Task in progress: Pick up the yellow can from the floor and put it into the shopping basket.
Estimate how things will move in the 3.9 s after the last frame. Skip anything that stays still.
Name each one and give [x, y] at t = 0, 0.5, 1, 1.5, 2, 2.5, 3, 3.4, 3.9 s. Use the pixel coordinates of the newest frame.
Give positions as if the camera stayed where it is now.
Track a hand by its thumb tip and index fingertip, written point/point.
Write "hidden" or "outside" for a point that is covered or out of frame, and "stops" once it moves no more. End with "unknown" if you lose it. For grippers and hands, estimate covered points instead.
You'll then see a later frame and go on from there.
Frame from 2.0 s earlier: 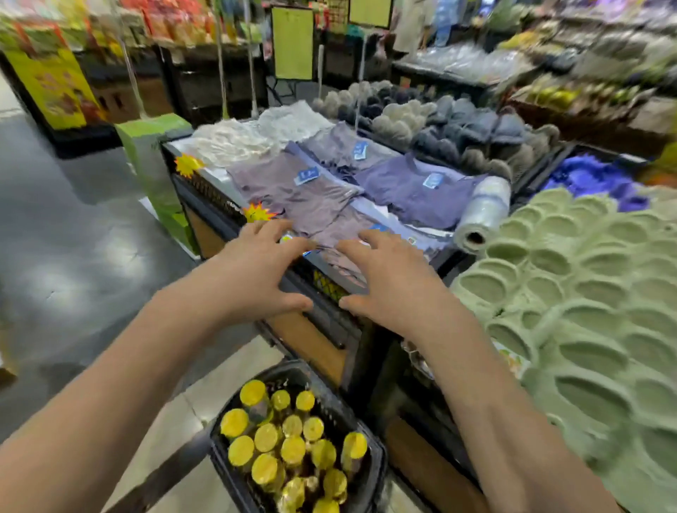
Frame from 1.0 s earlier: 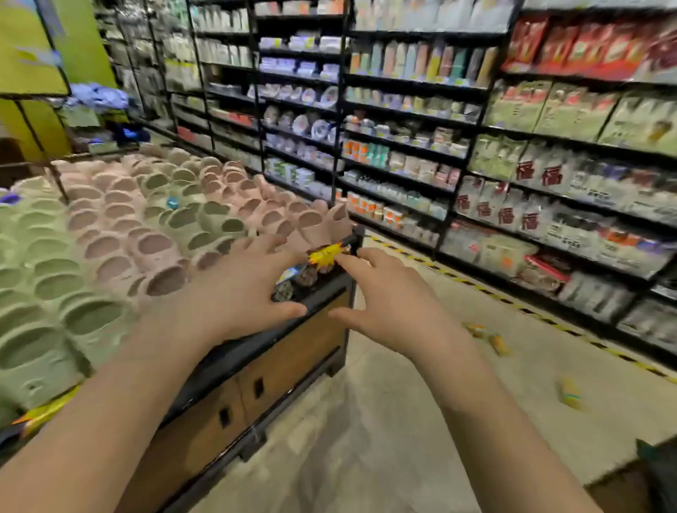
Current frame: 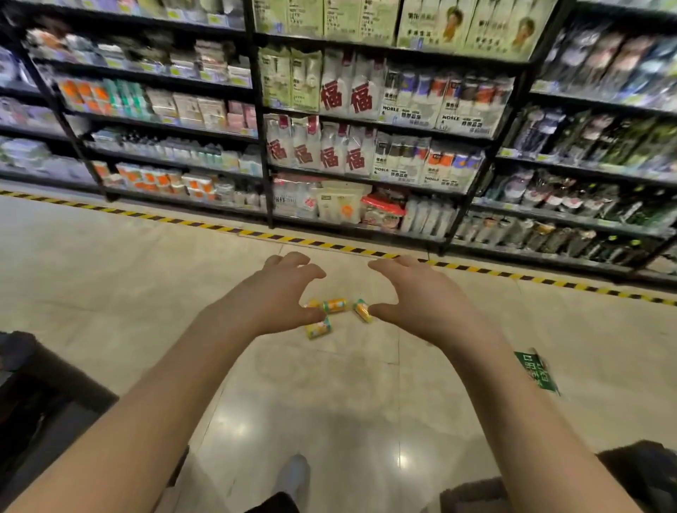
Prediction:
yellow can with orange label: [317, 329] [317, 329] [317, 329] [317, 329] [324, 318] [332, 229] [315, 115] [297, 115] [242, 251]
yellow can with orange label: [363, 311] [363, 311] [363, 311] [363, 311] [360, 307] [358, 226] [349, 109] [332, 90] [275, 174]
left hand: [326, 306]/[327, 263] [340, 233]/[342, 215] [355, 251]/[350, 245] [334, 324]/[331, 312] [329, 321]/[326, 307] [339, 233]/[334, 218] [324, 117]/[317, 92] [313, 116]/[293, 89] [284, 220]/[218, 203]
right hand: [368, 301]/[369, 252] [368, 222]/[369, 200] [371, 238]/[372, 230] [354, 309]/[358, 303] [354, 309]/[362, 299] [353, 229]/[358, 218] [339, 113]/[346, 95] [323, 102]/[316, 77] [286, 193]/[231, 160]

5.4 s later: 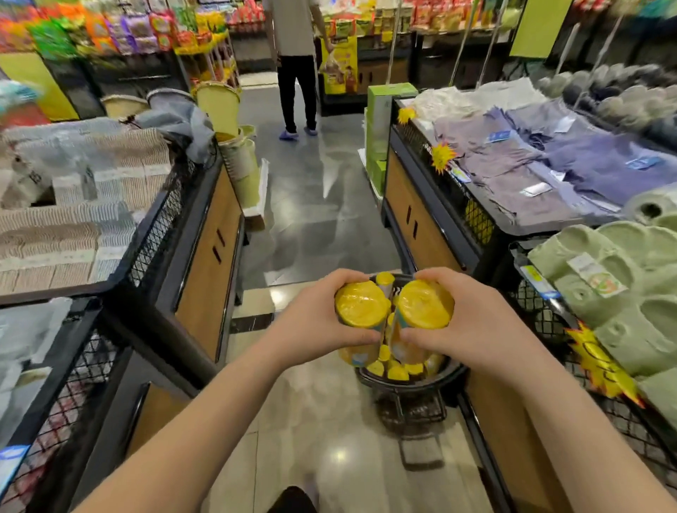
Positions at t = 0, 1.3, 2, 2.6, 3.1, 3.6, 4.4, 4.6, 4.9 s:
yellow can with orange label: [361, 318] [376, 327] [382, 325] [409, 332] [410, 337] [406, 329] [406, 329] hidden hidden
yellow can with orange label: [421, 318] [402, 347] [400, 355] [414, 366] [414, 366] [414, 366] hidden hidden hidden
left hand: [382, 334]/[373, 277] [376, 339]/[379, 318] [383, 337]/[387, 317] [406, 344]/[409, 322] [396, 345]/[411, 326] [430, 262]/[448, 239] [536, 282]/[614, 264] [598, 429]/outside unknown
right hand: [401, 332]/[410, 271] [396, 347]/[404, 330] [390, 357]/[404, 344] [416, 361]/[416, 351] [428, 342]/[429, 335] [454, 269]/[464, 244] [558, 305]/[635, 278] [636, 474]/outside unknown

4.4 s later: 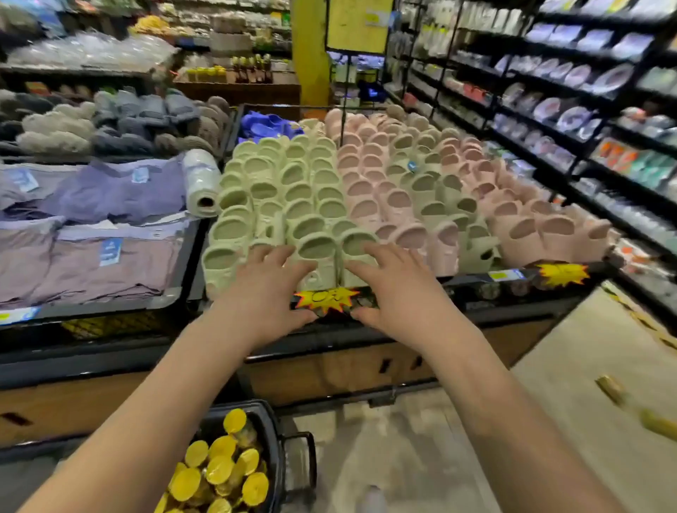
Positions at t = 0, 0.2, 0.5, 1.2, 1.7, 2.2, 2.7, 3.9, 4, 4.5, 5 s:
yellow can with orange label: [658, 423] [658, 423] [658, 423] [658, 423] [658, 423] [658, 423] [658, 423] outside outside outside outside
left hand: [329, 314]/[331, 257] [458, 330]/[465, 273] outside outside outside outside outside outside outside outside outside
right hand: [360, 308]/[354, 255] [488, 324]/[491, 268] outside outside outside outside outside outside outside outside outside

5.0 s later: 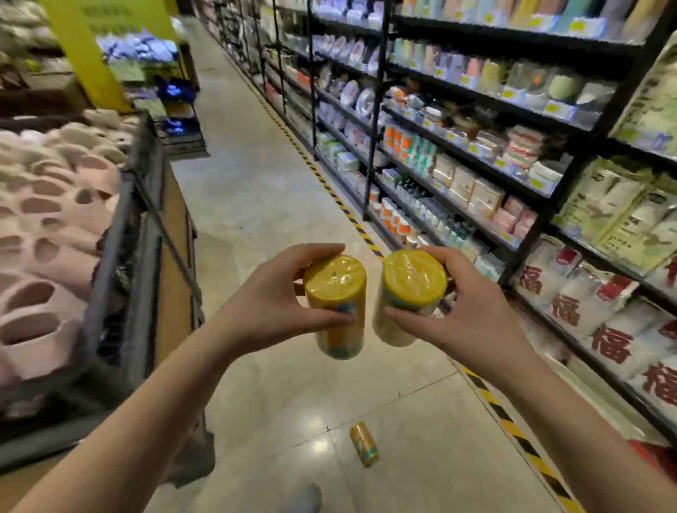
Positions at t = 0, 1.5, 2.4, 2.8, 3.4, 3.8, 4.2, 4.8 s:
yellow can with orange label: [337, 304] hidden hidden outside outside outside outside hidden
yellow can with orange label: [407, 295] hidden hidden outside outside outside outside hidden

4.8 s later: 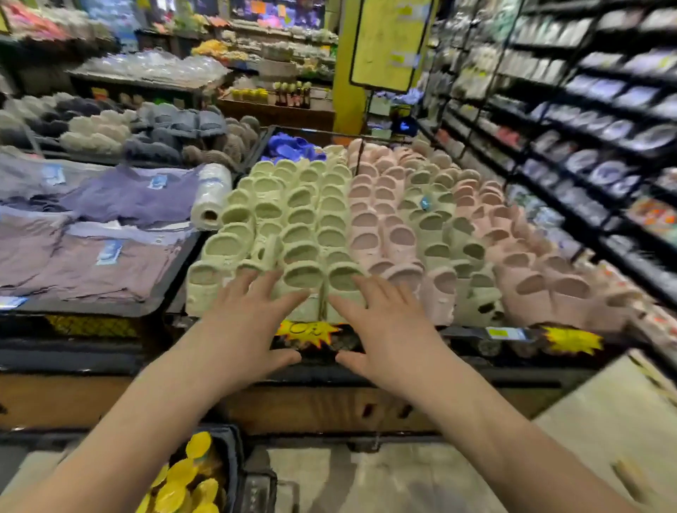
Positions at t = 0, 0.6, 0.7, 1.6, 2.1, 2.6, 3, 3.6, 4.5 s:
yellow can with orange label: [632, 479] [632, 479] [632, 479] [632, 479] [632, 479] [632, 479] [632, 479] [632, 479] outside
left hand: [314, 351]/[322, 281] outside outside outside outside outside outside outside outside
right hand: [341, 353]/[336, 288] outside outside outside outside outside outside outside outside

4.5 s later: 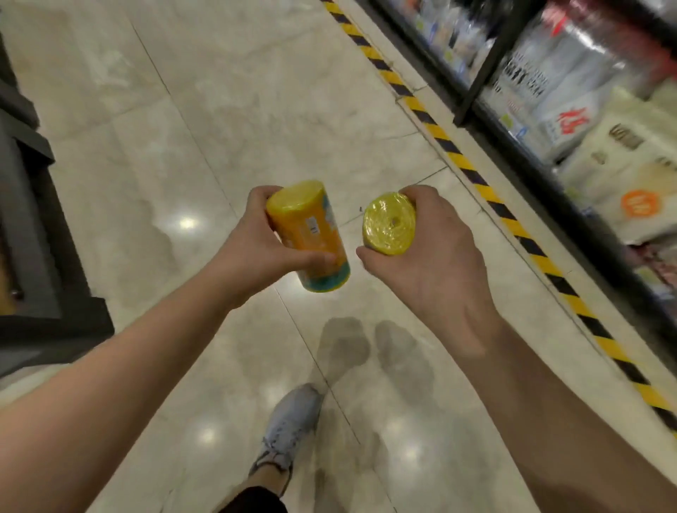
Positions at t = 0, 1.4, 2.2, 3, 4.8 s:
yellow can with orange label: [389, 224] hidden hidden hidden outside
yellow can with orange label: [309, 235] hidden hidden hidden outside

